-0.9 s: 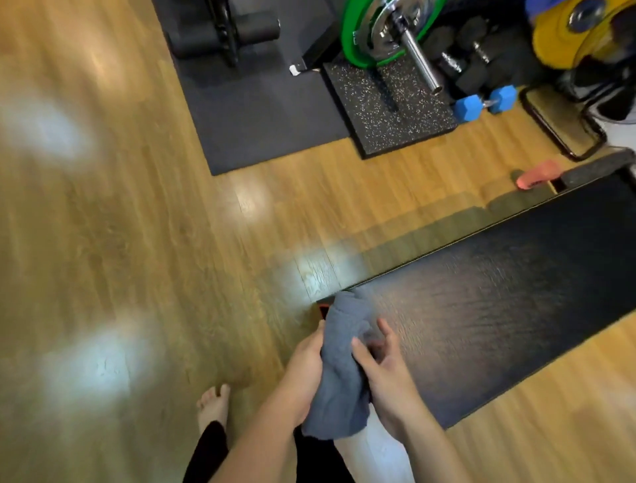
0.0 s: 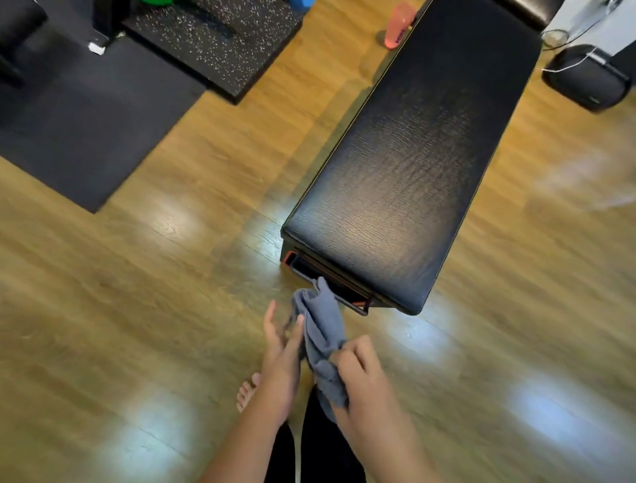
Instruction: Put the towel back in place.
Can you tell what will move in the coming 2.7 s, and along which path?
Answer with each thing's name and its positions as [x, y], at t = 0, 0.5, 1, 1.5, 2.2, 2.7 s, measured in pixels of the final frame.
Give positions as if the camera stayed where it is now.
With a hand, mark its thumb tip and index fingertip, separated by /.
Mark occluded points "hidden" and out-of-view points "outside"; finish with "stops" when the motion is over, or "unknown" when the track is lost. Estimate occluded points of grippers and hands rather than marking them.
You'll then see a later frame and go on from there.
blue-gray towel: [322, 341] [355, 369] [341, 337] [335, 285] [330, 298] [341, 292]
left hand: [311, 315]/[286, 300] [326, 369]/[329, 364] [296, 324]/[305, 323] [306, 269]/[302, 263] [326, 295]/[327, 275] [329, 279]/[333, 267]
right hand: [321, 366]/[330, 373] [350, 381]/[368, 362] [386, 358]/[390, 363] [347, 298]/[358, 300] [332, 301]/[342, 288] [348, 306]/[353, 294]

